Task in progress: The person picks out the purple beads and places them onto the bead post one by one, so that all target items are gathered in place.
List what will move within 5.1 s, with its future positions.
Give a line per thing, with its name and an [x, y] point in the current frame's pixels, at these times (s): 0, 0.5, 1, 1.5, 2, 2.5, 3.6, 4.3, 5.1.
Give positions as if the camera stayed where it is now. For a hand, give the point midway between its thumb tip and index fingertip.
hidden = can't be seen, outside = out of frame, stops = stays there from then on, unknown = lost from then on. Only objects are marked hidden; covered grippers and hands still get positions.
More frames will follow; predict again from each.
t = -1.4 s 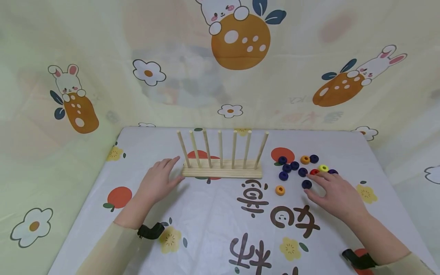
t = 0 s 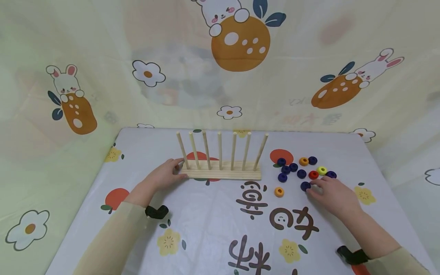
purple bead: [305, 186] [305, 186] [306, 185] [306, 182] [302, 176] [297, 168] [284, 151] [279, 138] [270, 133]
right hand: [313, 189] [311, 188] [311, 186] [311, 184] [307, 178] [302, 169] [291, 153] [286, 140] [278, 135]

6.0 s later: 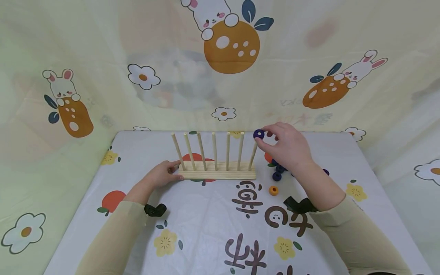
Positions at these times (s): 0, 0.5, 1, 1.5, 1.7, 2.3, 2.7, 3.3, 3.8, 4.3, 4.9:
purple bead: [259, 134] [259, 135] [258, 136] [249, 169] stops
right hand: [266, 137] [266, 138] [266, 138] [265, 138] [267, 139] [282, 145] [300, 154] [321, 167] [328, 174] stops

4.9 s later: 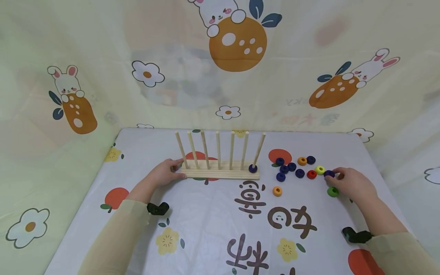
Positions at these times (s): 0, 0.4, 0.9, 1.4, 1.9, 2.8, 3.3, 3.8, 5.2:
purple bead: [329, 174] [330, 173] [332, 170] [328, 165] [321, 159] [297, 147] [283, 141] [275, 135] [265, 132]
right hand: [333, 177] [334, 176] [337, 173] [331, 168] [323, 161] [302, 149] [288, 142] [282, 137] [271, 134]

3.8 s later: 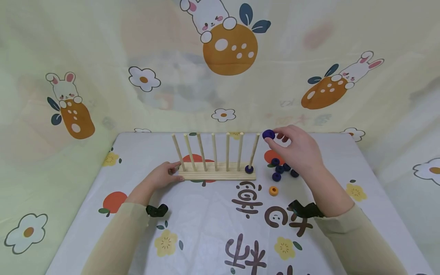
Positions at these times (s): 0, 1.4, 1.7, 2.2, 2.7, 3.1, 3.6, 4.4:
purple bead: [269, 135] [259, 133] [258, 134] [258, 136] [250, 166] stops
right hand: [276, 137] [265, 135] [265, 136] [264, 137] [265, 138] [270, 138] [286, 140] [304, 153]

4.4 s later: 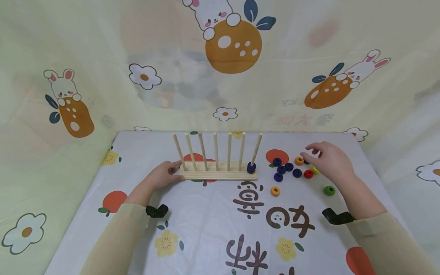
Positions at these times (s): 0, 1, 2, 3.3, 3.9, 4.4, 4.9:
purple bead: [307, 161] [307, 161] [308, 159] [307, 155] [300, 152] [292, 148] [284, 144]
right hand: [306, 153] [313, 159] [312, 160] [312, 156] [304, 152] [297, 149] [290, 144]

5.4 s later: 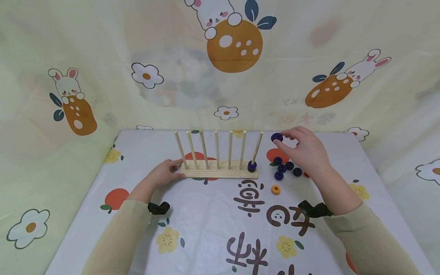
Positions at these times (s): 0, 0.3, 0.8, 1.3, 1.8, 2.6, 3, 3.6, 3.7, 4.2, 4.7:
purple bead: [277, 138] [273, 135] [268, 131] [264, 131] [261, 132] [256, 152] [253, 161] stops
right hand: [283, 138] [280, 136] [273, 132] [270, 132] [267, 133] unknown

